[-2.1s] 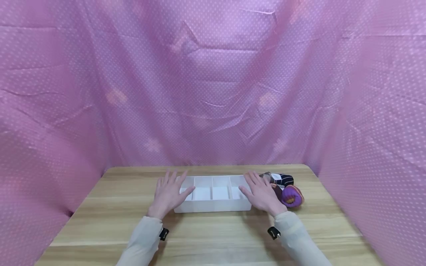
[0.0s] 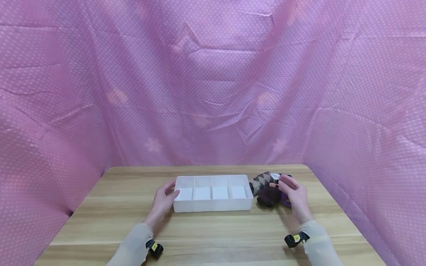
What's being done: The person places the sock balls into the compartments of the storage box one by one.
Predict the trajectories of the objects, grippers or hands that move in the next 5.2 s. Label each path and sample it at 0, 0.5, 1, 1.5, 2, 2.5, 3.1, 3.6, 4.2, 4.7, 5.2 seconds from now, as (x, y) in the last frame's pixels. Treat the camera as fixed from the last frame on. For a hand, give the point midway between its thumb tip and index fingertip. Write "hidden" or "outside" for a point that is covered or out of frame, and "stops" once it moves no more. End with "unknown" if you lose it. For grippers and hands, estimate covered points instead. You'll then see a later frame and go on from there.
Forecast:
purple sock ball with orange stripe: (286, 199) (286, 199) (294, 198) (296, 199) (295, 199) (297, 198) (287, 189) (280, 183) (274, 183) (266, 181) (257, 180)
right hand: (277, 179) (297, 179) (293, 188) (290, 193) (290, 193) (291, 192) (284, 185) (279, 179) (271, 178) (261, 177) (252, 176)

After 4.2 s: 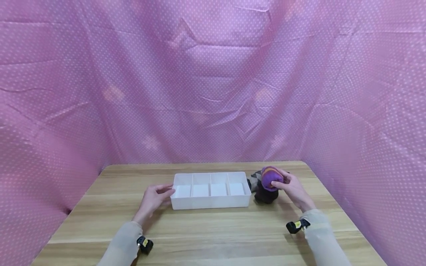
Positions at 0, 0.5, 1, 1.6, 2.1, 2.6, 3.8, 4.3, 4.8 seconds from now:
purple sock ball with orange stripe: (272, 179) (262, 176) (254, 177) (247, 175) (244, 175) (239, 180) (237, 182) stops
right hand: (268, 175) (259, 174) (250, 173) (243, 171) (239, 172) (234, 177) (230, 177) stops

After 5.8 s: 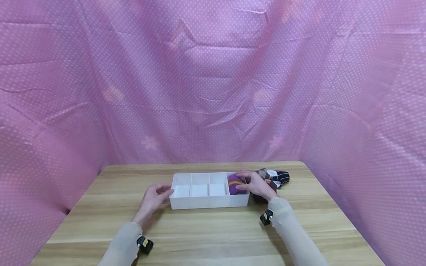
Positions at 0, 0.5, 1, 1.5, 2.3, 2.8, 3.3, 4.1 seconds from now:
right hand: (233, 181) (237, 179) (242, 176) (252, 171) (261, 180) (261, 186) (260, 192) (258, 192)

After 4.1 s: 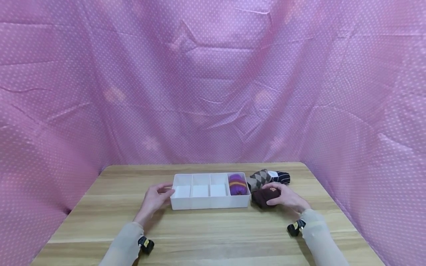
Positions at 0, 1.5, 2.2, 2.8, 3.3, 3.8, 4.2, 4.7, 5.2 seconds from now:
dark brown sock ball: (266, 197) (263, 185) (254, 178) (248, 178) (237, 176) (226, 176) (222, 177) stops
right hand: (262, 195) (258, 182) (251, 175) (245, 175) (233, 175) (223, 172) (218, 171) (218, 171) (220, 178)

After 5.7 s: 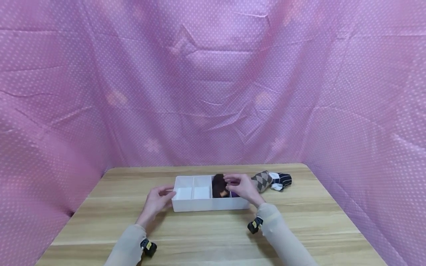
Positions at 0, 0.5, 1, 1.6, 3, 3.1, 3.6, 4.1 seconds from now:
right hand: (222, 183) (219, 179) (220, 178) (225, 175) (257, 171) (260, 170) (270, 168) (275, 167)

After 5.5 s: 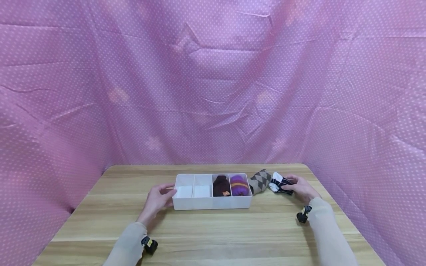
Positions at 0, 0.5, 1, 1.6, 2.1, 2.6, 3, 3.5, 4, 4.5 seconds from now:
black and white striped sock ball: (282, 184) (283, 182) (280, 177) (274, 173) (265, 170) (251, 171) (244, 172) (239, 172) (233, 170) (224, 169)
right hand: (279, 183) (280, 179) (280, 175) (274, 170) (265, 167) (253, 168) (244, 168) (241, 171) (236, 169) (229, 169)

